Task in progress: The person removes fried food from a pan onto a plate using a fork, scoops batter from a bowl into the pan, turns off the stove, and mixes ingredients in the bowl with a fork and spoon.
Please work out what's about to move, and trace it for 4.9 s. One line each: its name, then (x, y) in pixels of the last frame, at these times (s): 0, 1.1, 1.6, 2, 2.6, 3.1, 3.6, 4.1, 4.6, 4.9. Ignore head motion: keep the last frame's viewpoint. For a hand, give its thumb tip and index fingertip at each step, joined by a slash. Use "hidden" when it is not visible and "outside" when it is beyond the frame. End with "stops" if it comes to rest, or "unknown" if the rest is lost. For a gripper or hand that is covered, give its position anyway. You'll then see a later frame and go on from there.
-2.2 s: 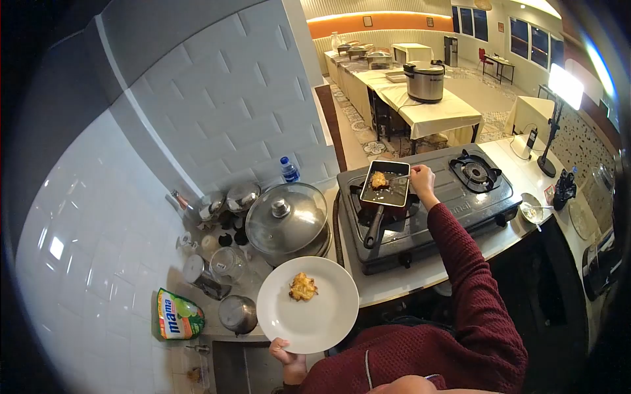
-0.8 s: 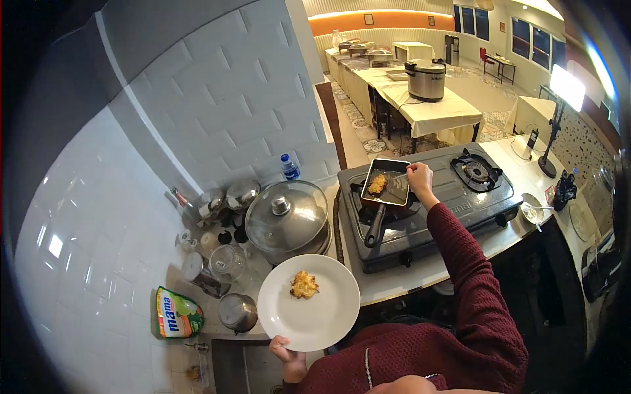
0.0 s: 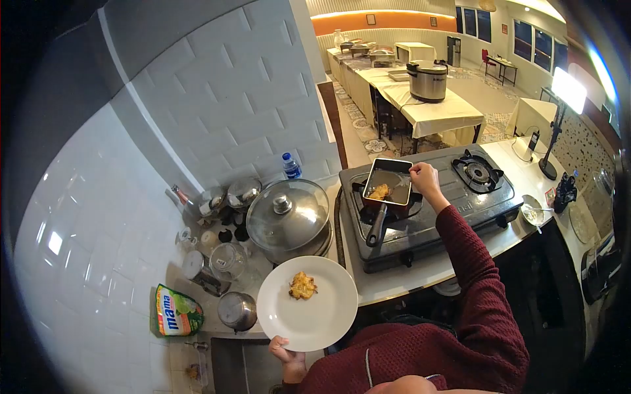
white round plate: (307, 303) (308, 303) (308, 303) (308, 303) (309, 303) (321, 307) (306, 314) (302, 317) (301, 314) (296, 312)
metal fork: (402, 182) (410, 180) (410, 178) (409, 179) (406, 177) (420, 173) (422, 184) (428, 187) (410, 172) (399, 177)
golden fritter: (303, 286) (304, 286) (303, 285) (304, 285) (304, 286) (316, 292) (297, 304) stops
left hand: (284, 339)/(285, 317) (284, 340)/(285, 315) (285, 340)/(285, 319) (283, 340)/(285, 316) (285, 339)/(287, 313) (299, 338)/(304, 327) (304, 341)/(302, 331) (291, 338)/(294, 332) (296, 324)/(295, 336) (367, 233)/(373, 242)
right hand: (414, 171)/(412, 170) (425, 167)/(425, 167) (424, 165)/(423, 164) (423, 164)/(422, 163) (422, 165)/(422, 165) (439, 173)/(434, 170) (450, 190)/(444, 186) (451, 190)/(446, 187) (422, 162)/(420, 160) (417, 162)/(415, 158)

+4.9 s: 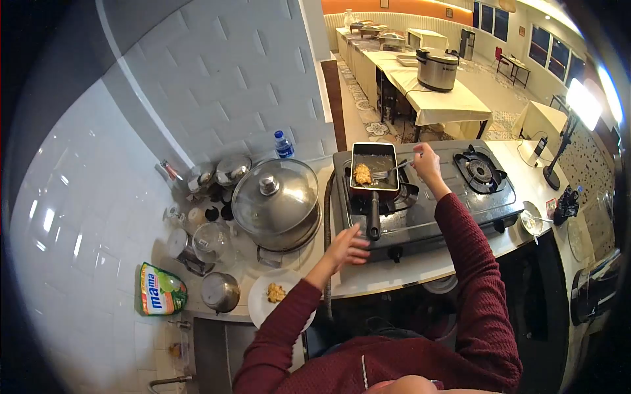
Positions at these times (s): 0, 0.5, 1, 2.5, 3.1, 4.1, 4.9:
metal fork: (397, 166) (391, 162) (392, 161) (390, 166) (396, 174) (420, 184) (421, 188)
golden fritter: (363, 174) (360, 171) (359, 173) (365, 173) (365, 175) (389, 180) (390, 181)
left hand: (356, 226)/(362, 235) (381, 217)/(382, 221) stops
right hand: (418, 152)/(416, 148) (415, 153)/(415, 149) (413, 152)/(413, 149) (405, 156)/(406, 155) (412, 170)/(415, 165) (438, 182)/(441, 181) (438, 187)/(441, 185)

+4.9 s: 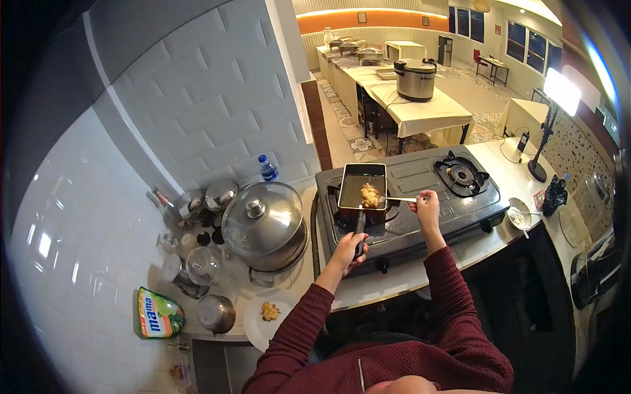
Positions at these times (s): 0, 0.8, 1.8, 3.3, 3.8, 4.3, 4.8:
white round plate: (271, 319) (271, 319) (271, 319) (269, 316) (287, 299) (322, 306) (322, 306)
golden fritter: (269, 311) (269, 311) (269, 311) (264, 305) (281, 284) (316, 291) (314, 290)
left hand: (363, 235)/(367, 237) (328, 253)/(338, 267) (297, 359)/(299, 365) (243, 335)/(244, 335) (264, 326)/(261, 312) (301, 339)/(298, 321) (297, 335)/(300, 334)
right hand: (418, 196)/(420, 194) (417, 197)/(420, 196) (410, 208)/(408, 206) stops

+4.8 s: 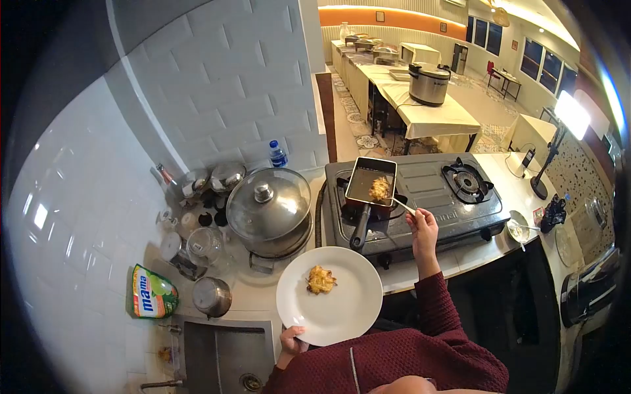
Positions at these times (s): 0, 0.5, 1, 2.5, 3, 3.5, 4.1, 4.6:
white round plate: (329, 295) (328, 297) (329, 298) (326, 300) (325, 300) (324, 297) (341, 293) (384, 320)
metal fork: (404, 206) (404, 204) (403, 205) (403, 197) (404, 195) (404, 196) (419, 216) (439, 288)
golden fritter: (380, 188) (380, 186) (379, 187) (377, 180) (380, 177) (380, 179) (387, 197) (402, 293)
golden fritter: (320, 280) (321, 281) (321, 282) (318, 283) (316, 283) (315, 280) (333, 275) (378, 302)
left hand: (299, 323)/(302, 323) (296, 329)/(303, 323) (298, 332)/(301, 315) (299, 331)/(300, 314) (295, 334)/(299, 316) (293, 330)/(298, 309) (312, 327)/(313, 302) (348, 351)/(351, 328)
right hand: (420, 212)/(418, 210) (419, 210)/(418, 208) (418, 211)/(417, 209) (419, 203)/(418, 201) (421, 201)/(420, 199) (420, 203)/(419, 201) (443, 224)/(440, 222) (465, 282)/(458, 280)

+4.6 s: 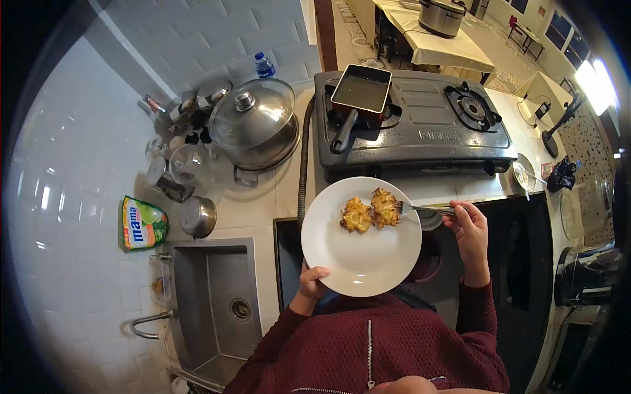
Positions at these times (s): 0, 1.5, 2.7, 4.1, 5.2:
white round plate: (361, 236) (447, 337) (551, 170) (513, 132) (531, 124)
metal fork: (430, 208) (512, 353) (588, 215) (551, 158) (538, 148)
golden fritter: (385, 208) (473, 328) (560, 163) (520, 127) (536, 119)
golden fritter: (357, 216) (453, 324) (551, 157) (512, 123) (530, 117)
left hand: (321, 272)/(328, 246) (409, 367)/(419, 337) (543, 172)/(543, 172) (504, 129)/(503, 130) (542, 136)/(544, 136)
right hand: (460, 206)/(453, 203) (524, 354)/(525, 349) (588, 234)/(587, 231) (552, 173)/(551, 165) (538, 166)/(541, 157)

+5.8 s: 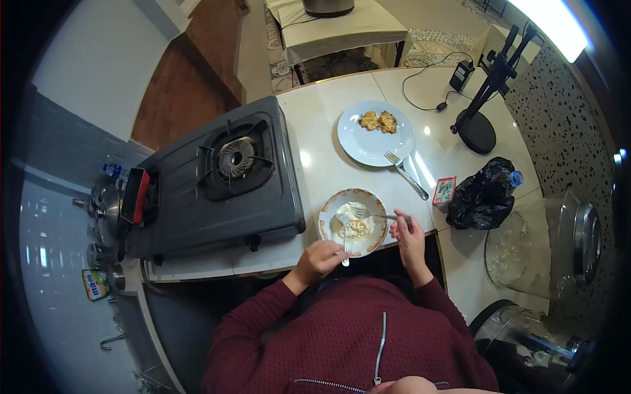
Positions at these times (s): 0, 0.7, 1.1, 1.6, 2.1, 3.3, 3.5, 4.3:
metal spoon: (344, 239) (323, 215) (317, 218) (326, 225) (324, 227) (326, 211) (326, 218) (326, 230)
metal fork: (381, 216) (381, 216) (379, 213) (377, 225) (371, 220) (372, 214) (391, 206) (382, 207)
left hand: (341, 259)/(347, 253) (319, 214)/(313, 218) (312, 214)/(307, 219) (319, 216)/(313, 223) (314, 216)/(308, 222) (322, 218)/(318, 220) (321, 229)/(315, 232) (329, 241)/(327, 226)
right hand: (402, 219)/(395, 214) (406, 209)/(399, 210) (397, 212)/(395, 211) (398, 226)/(393, 224) (391, 224)/(389, 220) (395, 216)/(391, 213) (418, 204)/(412, 202) (401, 192)/(394, 196)

